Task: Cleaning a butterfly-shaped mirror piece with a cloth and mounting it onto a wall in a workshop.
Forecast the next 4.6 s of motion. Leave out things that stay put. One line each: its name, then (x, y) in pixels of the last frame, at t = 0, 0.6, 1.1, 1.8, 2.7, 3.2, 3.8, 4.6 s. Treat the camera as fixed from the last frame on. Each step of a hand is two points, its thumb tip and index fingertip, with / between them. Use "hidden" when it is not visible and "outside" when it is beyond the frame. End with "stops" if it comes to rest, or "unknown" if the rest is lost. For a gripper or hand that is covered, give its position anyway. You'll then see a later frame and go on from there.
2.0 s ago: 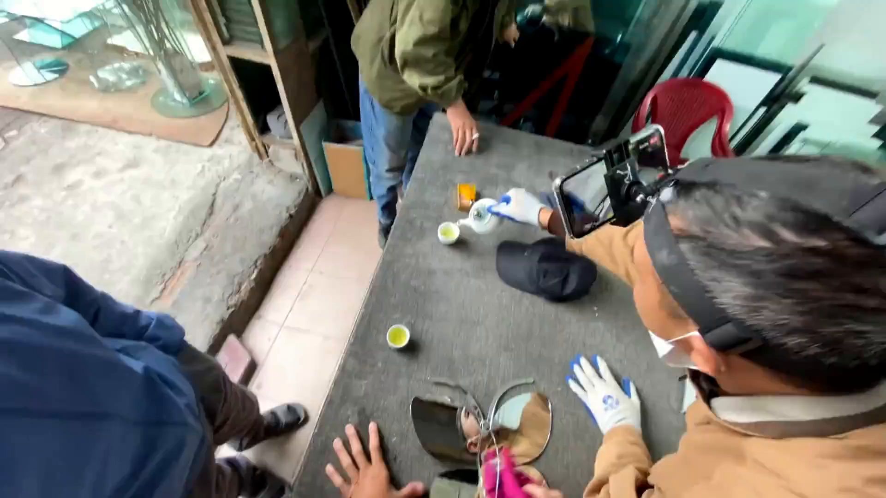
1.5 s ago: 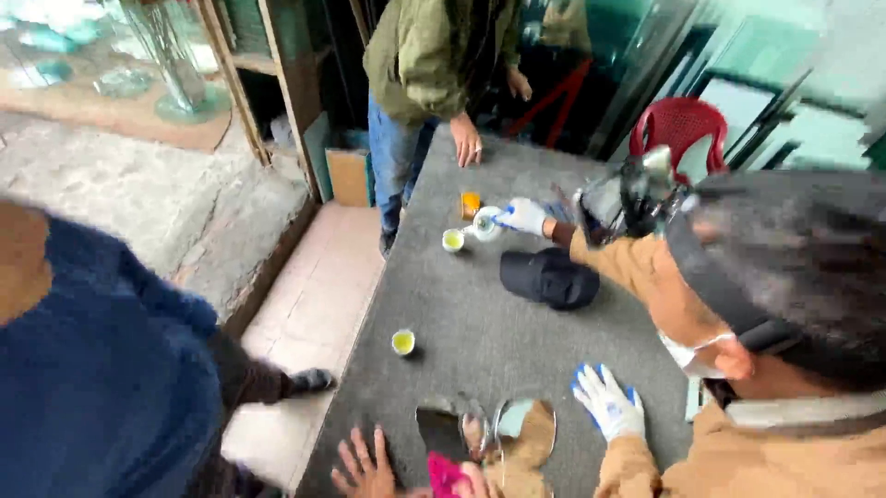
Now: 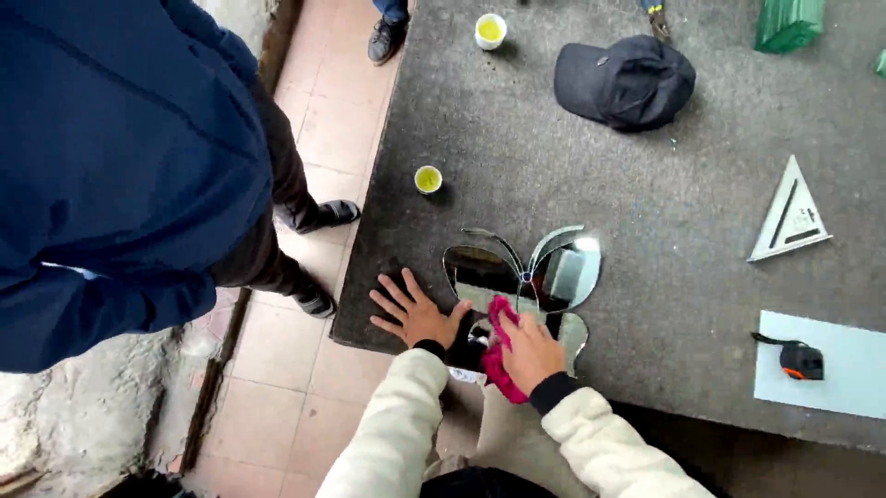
pink cloth: (498, 349) (477, 351) (504, 351) (479, 313) (470, 302) (493, 338) (473, 310) (481, 323)
right hand: (500, 346)/(497, 317) (483, 348)/(478, 317) (510, 340)/(500, 317) (487, 309)/(476, 279) (475, 300)/(476, 267) (499, 330)/(506, 300) (478, 308)/(475, 271) (486, 315)/(479, 281)

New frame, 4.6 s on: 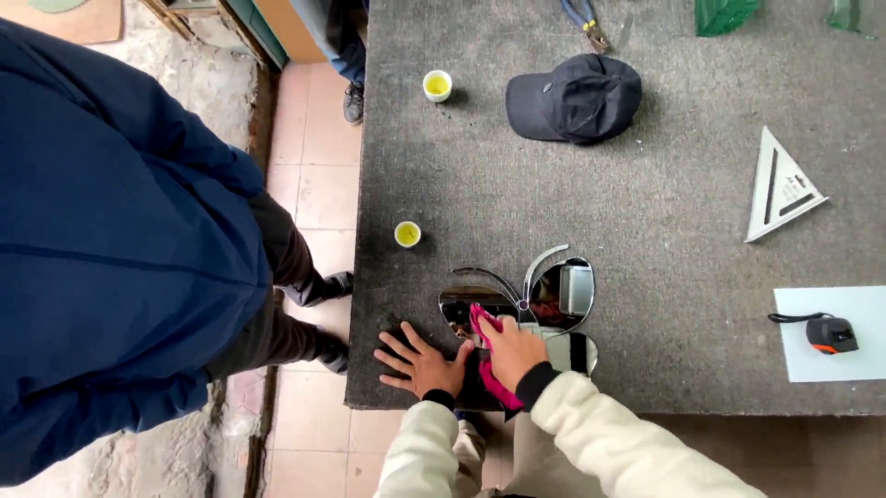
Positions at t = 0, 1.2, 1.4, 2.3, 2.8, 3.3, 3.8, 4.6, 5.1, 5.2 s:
pink cloth: (489, 357) (540, 442) (543, 396) (576, 398) (583, 383) (569, 371) (565, 336) (587, 306) (568, 343) (557, 325)
left hand: (471, 340)/(400, 322) (483, 363)/(403, 321) stops
right hand: (493, 348)/(479, 315) (539, 436)/(530, 391) (549, 400)/(544, 356) (582, 402)/(567, 357) (585, 386)/(577, 342) (576, 361)/(550, 328) (572, 329)/(550, 298) (594, 306)/(583, 270) (563, 328)/(547, 318) (554, 324)/(539, 314)

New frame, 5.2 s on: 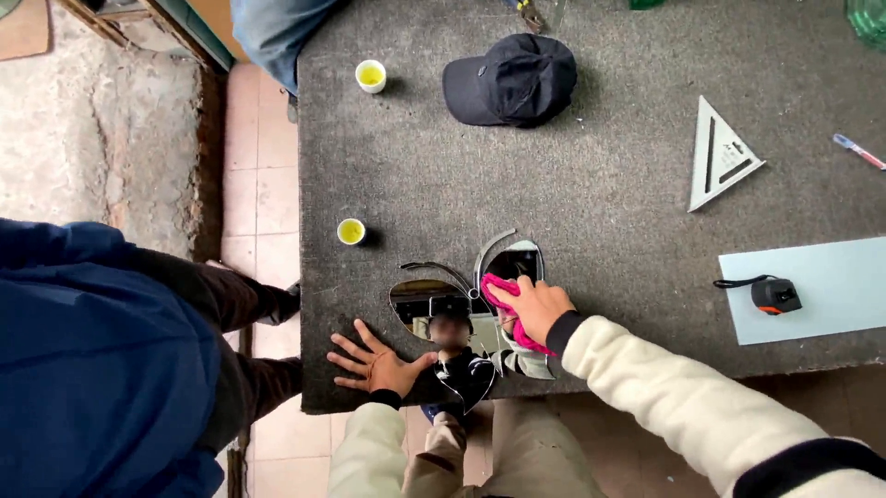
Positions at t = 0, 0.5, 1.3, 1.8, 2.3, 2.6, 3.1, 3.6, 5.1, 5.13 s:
pink cloth: (512, 313) (523, 321) (539, 302) (538, 331) (548, 377) (533, 410) (513, 386) (523, 363) (475, 385) (472, 383)
right hand: (508, 313)/(495, 303) (525, 315)/(500, 290) (548, 298)/(531, 263) (547, 321)/(531, 284) (549, 381)/(534, 337) (532, 409)/(517, 363) (515, 381)/(503, 342) (521, 358)/(503, 323) (481, 381)/(468, 334) (475, 378)/(466, 331)

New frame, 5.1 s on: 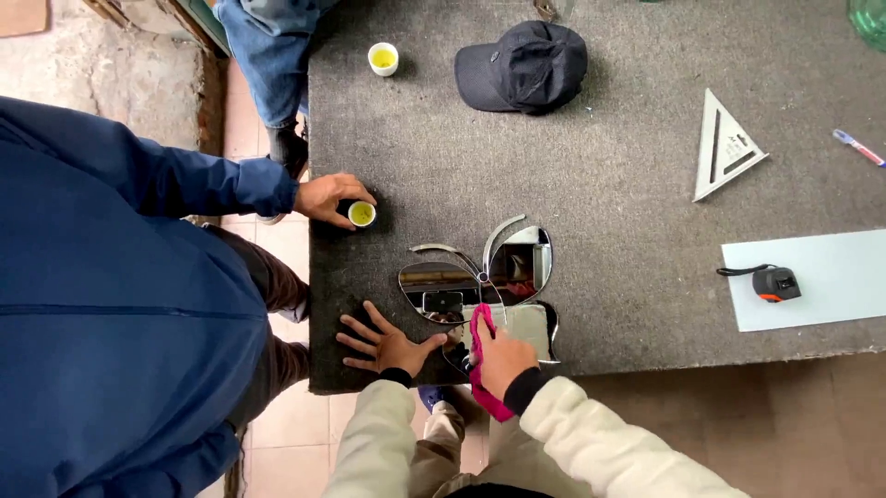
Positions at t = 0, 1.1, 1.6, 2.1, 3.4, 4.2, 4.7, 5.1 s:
pink cloth: (482, 362) (465, 353) (475, 351) (466, 329) (433, 316) (458, 328) (461, 322) (435, 316)
right hand: (484, 357)/(476, 312) (466, 351)/(450, 303) (473, 350)/(448, 309) (462, 330)/(449, 291) (440, 313)/(417, 279) (452, 323)/(448, 277) (461, 324)/(461, 279) (438, 316)/(426, 277)

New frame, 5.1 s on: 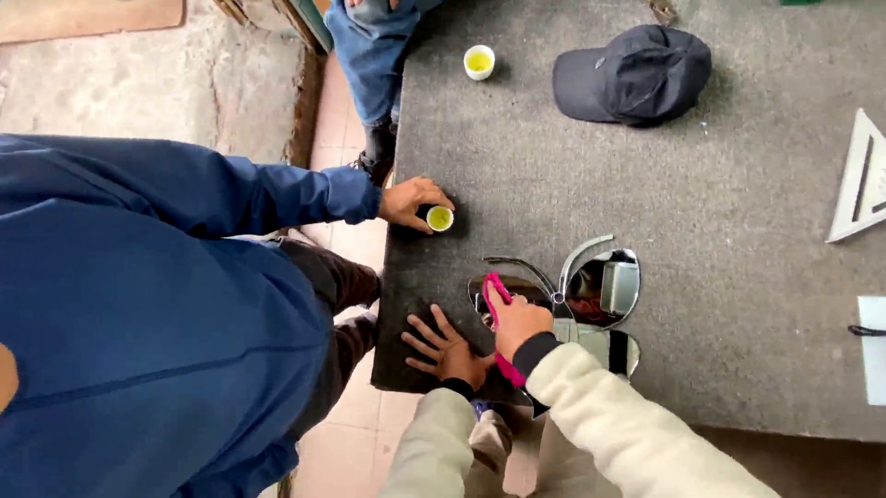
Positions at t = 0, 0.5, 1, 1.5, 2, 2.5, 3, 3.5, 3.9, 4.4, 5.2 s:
pink cloth: (500, 329) (528, 368) (532, 340) (543, 372) (542, 397) (543, 403) (526, 414) (551, 431) (571, 432) (549, 403) (600, 403)
right hand: (503, 329)/(494, 288) (523, 360)/(532, 313) (529, 342)/(540, 296) (538, 364)/(545, 315) (541, 409)/(538, 353) (540, 403)/(547, 349) (526, 417)/(526, 359) (543, 430)/(538, 374) (564, 434)/(558, 377) (545, 404)/(554, 349) (600, 404)/(587, 352)

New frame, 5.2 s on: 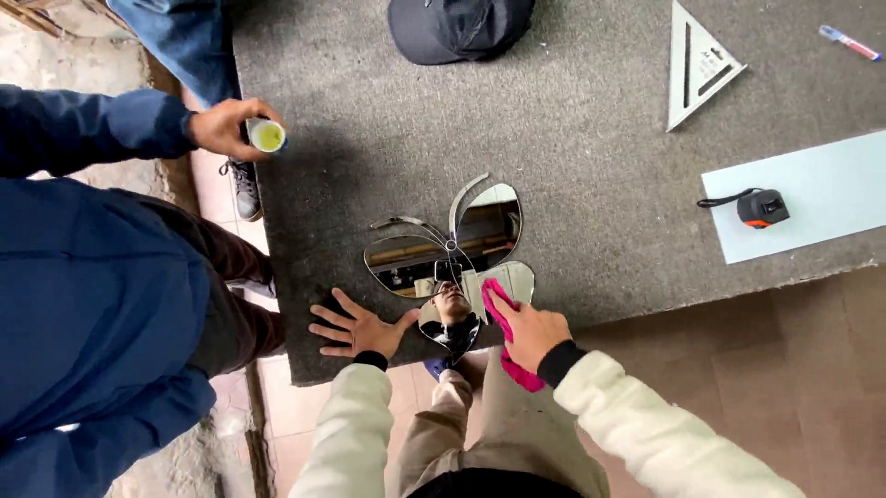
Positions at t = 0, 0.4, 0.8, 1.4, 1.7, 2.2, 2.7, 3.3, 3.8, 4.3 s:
pink cloth: (508, 335) (522, 354) (534, 326) (524, 314) (520, 285) (506, 266) (491, 331) (496, 331) (479, 315) (471, 321)
right hand: (508, 335)/(489, 291) (522, 356)/(503, 305) (530, 346)/(525, 292) (515, 329)/(515, 277) (518, 293)/(520, 245) (504, 261)/(497, 214) (494, 334)/(468, 286) (500, 336)/(475, 290) (481, 322)/(458, 276) (474, 328)/(450, 282)

